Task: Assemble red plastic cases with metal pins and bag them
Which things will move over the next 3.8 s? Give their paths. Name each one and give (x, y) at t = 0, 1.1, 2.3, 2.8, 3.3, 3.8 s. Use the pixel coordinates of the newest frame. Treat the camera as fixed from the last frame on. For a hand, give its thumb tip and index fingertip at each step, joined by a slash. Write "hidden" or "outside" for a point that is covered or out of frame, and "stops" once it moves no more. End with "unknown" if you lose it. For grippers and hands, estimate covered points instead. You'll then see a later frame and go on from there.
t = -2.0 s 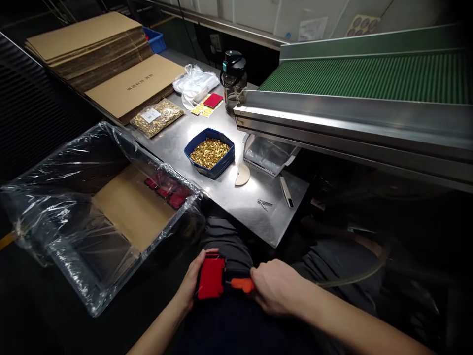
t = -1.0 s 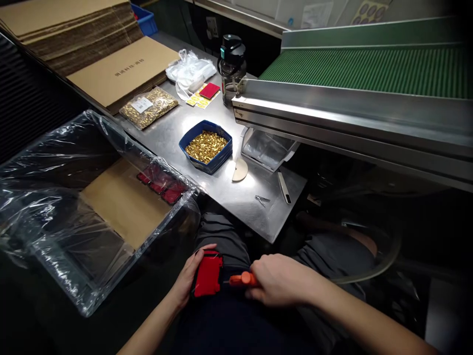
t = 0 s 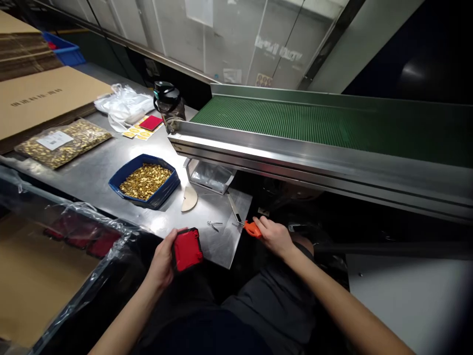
red plastic case with black trim: (188, 250) (206, 236) (193, 234) stops
orange air blow gun: (253, 229) (259, 216) stops
left hand: (179, 230)/(187, 231) (187, 226)/(188, 224) (155, 175)/(153, 175) (158, 176)/(162, 183) (231, 238)/(234, 247) (242, 240)/(240, 235)
right hand: (258, 231)/(253, 219) (261, 220)/(259, 211) unknown

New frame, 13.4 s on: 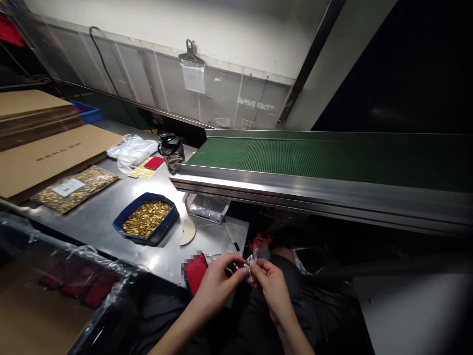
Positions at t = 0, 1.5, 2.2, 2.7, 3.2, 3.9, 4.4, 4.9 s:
red plastic case with black trim: (196, 273) (199, 276) (186, 334) (206, 322) (209, 323) (219, 300) (227, 295) (210, 313)
small clear plastic bag: (255, 261) hidden (186, 322) (194, 313) (204, 317) (219, 297) (226, 291) (208, 309)
right hand: (250, 262)/(247, 266) (206, 282)/(206, 296) (207, 347)/(201, 341) (217, 339)/(215, 336) (217, 345)/(211, 340) (226, 310)/(226, 312) (235, 307)/(231, 300) (227, 334)/(218, 330)

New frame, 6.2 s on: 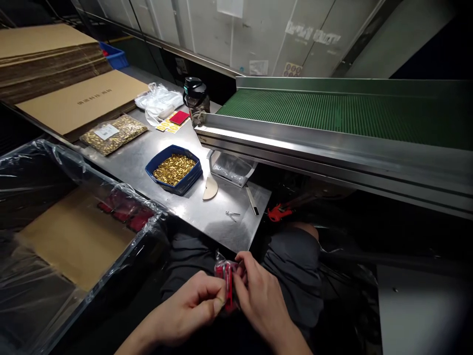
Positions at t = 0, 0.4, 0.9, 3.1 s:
red plastic case with black trim: (228, 281) (236, 261) (225, 256) (0, 212)
small clear plastic bag: (228, 276) (236, 265) (228, 258) (11, 206)
left hand: (226, 305)/(207, 311) (218, 271)/(209, 288) (212, 260)/(211, 274) outside/(3, 206)
right hand: (239, 277)/(235, 271) (259, 268)/(252, 268) (249, 269)/(245, 275) unknown

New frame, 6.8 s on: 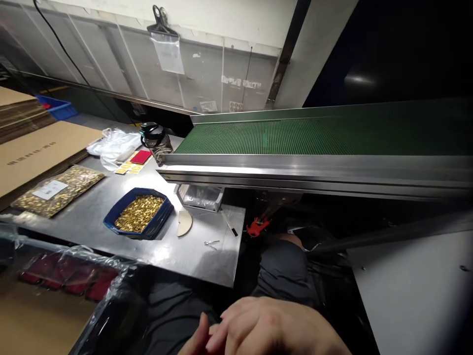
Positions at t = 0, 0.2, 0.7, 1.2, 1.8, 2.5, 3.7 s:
red plastic case with black trim: (225, 318) (225, 334) outside outside outside outside hidden

